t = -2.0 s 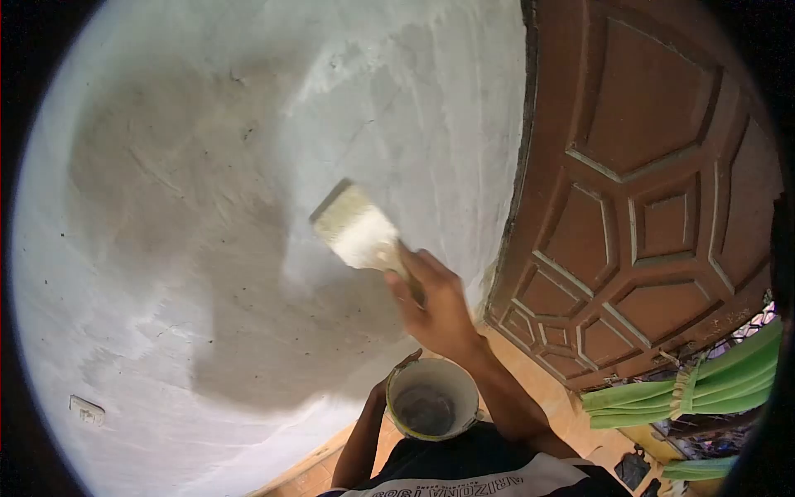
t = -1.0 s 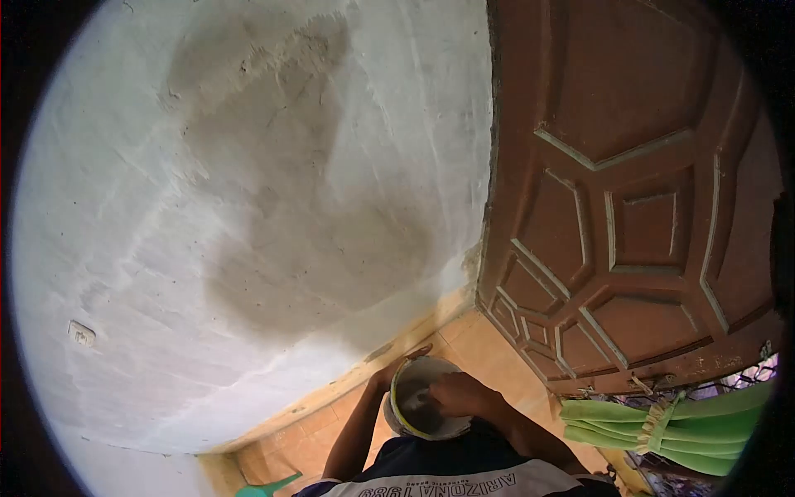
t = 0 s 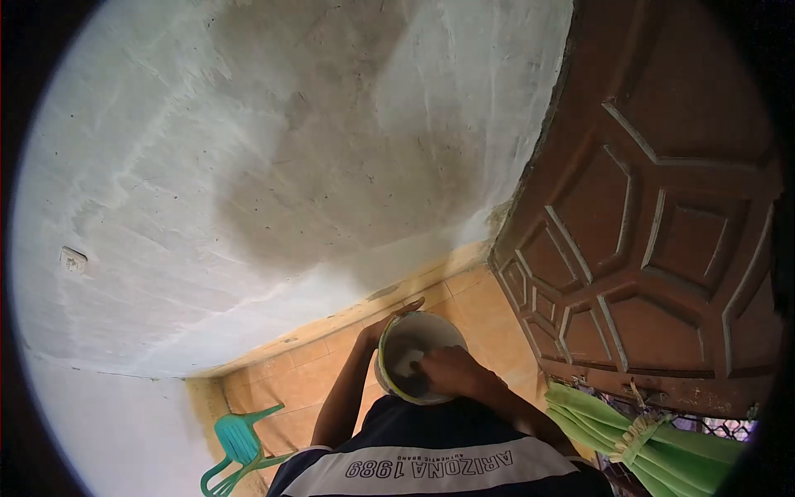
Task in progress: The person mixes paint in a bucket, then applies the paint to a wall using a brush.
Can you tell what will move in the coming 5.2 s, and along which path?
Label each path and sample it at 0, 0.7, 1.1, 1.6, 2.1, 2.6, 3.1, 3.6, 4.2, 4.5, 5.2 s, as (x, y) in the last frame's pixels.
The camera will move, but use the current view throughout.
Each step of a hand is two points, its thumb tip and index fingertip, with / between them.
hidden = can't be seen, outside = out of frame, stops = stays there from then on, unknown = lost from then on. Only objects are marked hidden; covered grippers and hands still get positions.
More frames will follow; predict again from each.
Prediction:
white paintbrush: (412, 363) (421, 387) (376, 392) (305, 456) outside outside (202, 489) (190, 493) outside stops
small white paint bucket: (420, 358) (411, 374) (377, 389) (306, 442) (266, 488) outside (205, 484) (189, 488) (182, 496) outside outside
left hand: (412, 336)/(414, 310) (401, 333)/(409, 321) (355, 339)/(375, 349) (275, 424)/(281, 406) (244, 483)/(242, 468) (219, 491)/(228, 480) (190, 478)/(203, 471) (180, 482)/(184, 472) (166, 481)/(177, 478) (166, 487)/(175, 485) (171, 493)/(173, 486)
right hand: (428, 375)/(422, 368) (437, 387)/(436, 381) (397, 396)/(397, 392) (312, 451)/(312, 451) outside/(259, 493) (238, 496)/(240, 494) (198, 482)/(199, 480) (186, 489)/(189, 487) outside outside outside

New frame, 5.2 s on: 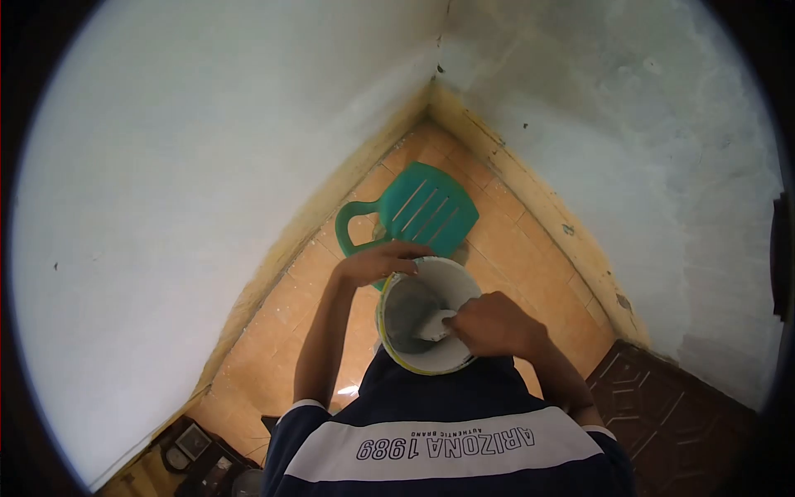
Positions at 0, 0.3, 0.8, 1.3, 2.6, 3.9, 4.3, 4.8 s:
white paintbrush: (440, 324) (471, 239) (449, 204) (434, 221) (431, 219) (439, 214) (490, 236) (579, 339)
small white paint bucket: (429, 314) (450, 233) (444, 202) (434, 215) stops
left hand: (415, 271)/(432, 258) (413, 220)/(427, 201) (425, 221)/(415, 206) (416, 234)/(408, 220) (417, 230)/(408, 213) (416, 224)/(401, 215) (417, 266)/(422, 254) (509, 318)/(507, 314)
right hand: (469, 332)/(465, 325) (494, 255)/(488, 245) (456, 213)/(455, 209) (434, 230)/(434, 228) (433, 227)/(433, 226) (444, 220)/(444, 227) (494, 254)/(483, 259) (571, 354)/(561, 348)

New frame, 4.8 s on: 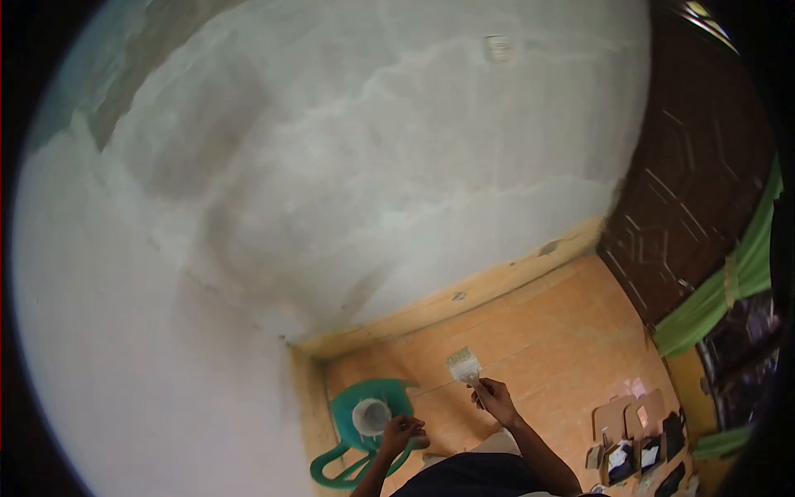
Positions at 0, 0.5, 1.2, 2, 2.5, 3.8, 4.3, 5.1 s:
white paintbrush: (468, 372) (616, 314) (654, 248) (648, 160) (638, 123) (613, 78) (619, 40) (617, 48)
left hand: (420, 424)/(419, 423) (577, 331)/(577, 329) (603, 225)/(603, 224) (596, 132)/(594, 130) (590, 105)/(584, 87) (577, 117)/(570, 99) stops
right hand: (476, 385)/(470, 391) (620, 330)/(610, 336) (657, 256)/(649, 259) (652, 167)/(648, 171) (646, 131)/(642, 130) (622, 88)/(618, 79) (627, 53)/(624, 46) (629, 58)/(625, 52)

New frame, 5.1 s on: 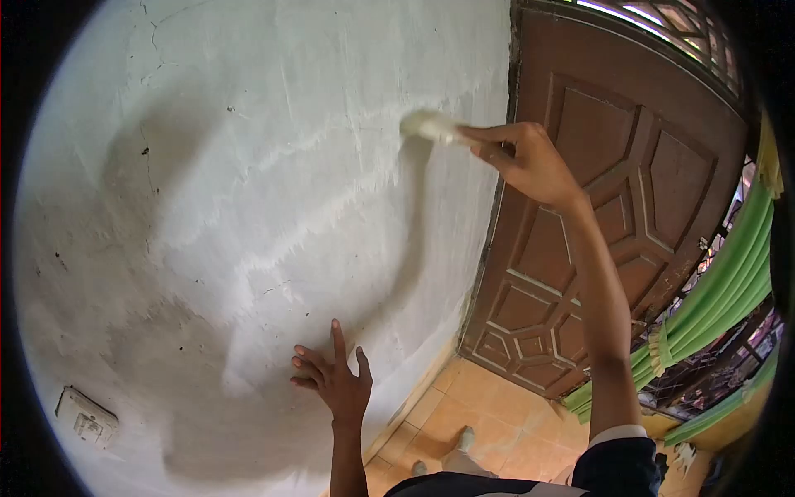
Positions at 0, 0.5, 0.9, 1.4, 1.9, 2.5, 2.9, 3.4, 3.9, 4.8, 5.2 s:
white paintbrush: (439, 129) (462, 151) (459, 116) (505, 92) (504, 105) (502, 91) (485, 112) (483, 113) (479, 110) (487, 99) (490, 104)
left hand: (355, 351)/(335, 326) (354, 351)/(333, 327) (369, 349)/(339, 325) (390, 310)/(373, 288) (388, 305)/(371, 286) unknown
right hand: (481, 152)/(466, 135) (499, 183)/(483, 164) (479, 142)/(472, 124) (519, 128)/(508, 104) (517, 142)/(511, 108) (515, 121)/(513, 97) (506, 131)/(501, 107) (506, 135)/(500, 108) (499, 140)/(500, 107) (508, 125)/(505, 95) (512, 122)/(505, 99)

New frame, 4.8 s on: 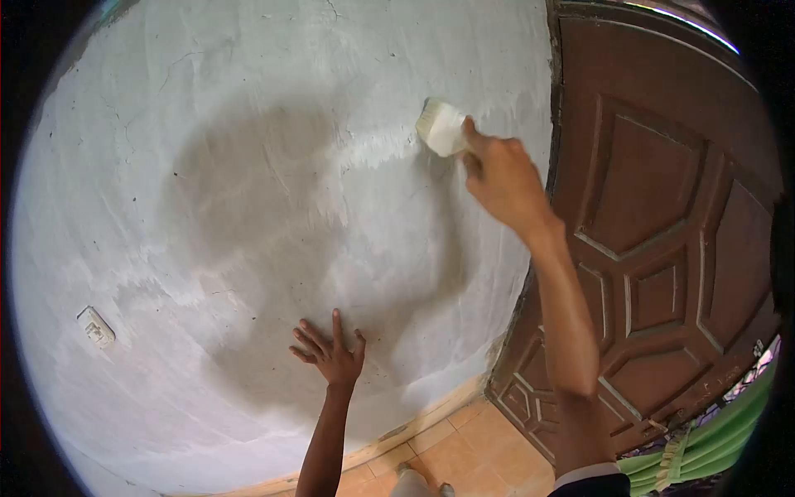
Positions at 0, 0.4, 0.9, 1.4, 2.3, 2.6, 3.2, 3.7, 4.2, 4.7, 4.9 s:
white paintbrush: (447, 132) (450, 137) (461, 121) (455, 168) (440, 157) (446, 135) (440, 155) (440, 144) (436, 128) stops
right hand: (474, 163)/(478, 125) (478, 160)/(477, 130) (483, 149)/(485, 126) (485, 178)/(495, 180) (465, 185)/(467, 150) (464, 170)/(472, 138) (462, 184)/(468, 153) (459, 174)/(469, 171) (451, 160)/(459, 148) (460, 151)/(463, 144) (456, 152)/(462, 149)

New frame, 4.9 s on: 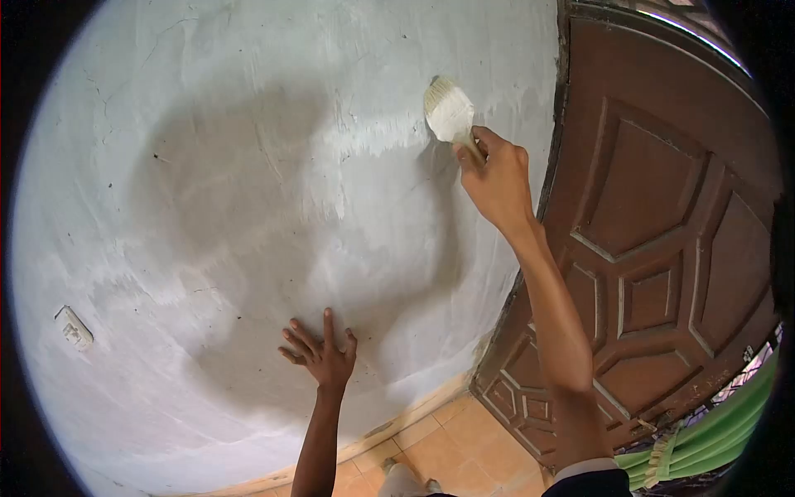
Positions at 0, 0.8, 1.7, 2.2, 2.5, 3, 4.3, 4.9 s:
white paintbrush: (452, 117) (454, 108) (490, 105) (454, 114) (452, 111) (465, 142) (459, 104) (454, 106)
right hand: (470, 144)/(474, 141) (466, 140)/(475, 150) (497, 152)/(503, 157) (477, 144)/(478, 116) (473, 145)/(474, 124) (498, 170)/(492, 140) (504, 127)/(493, 118) (503, 123)/(491, 111)

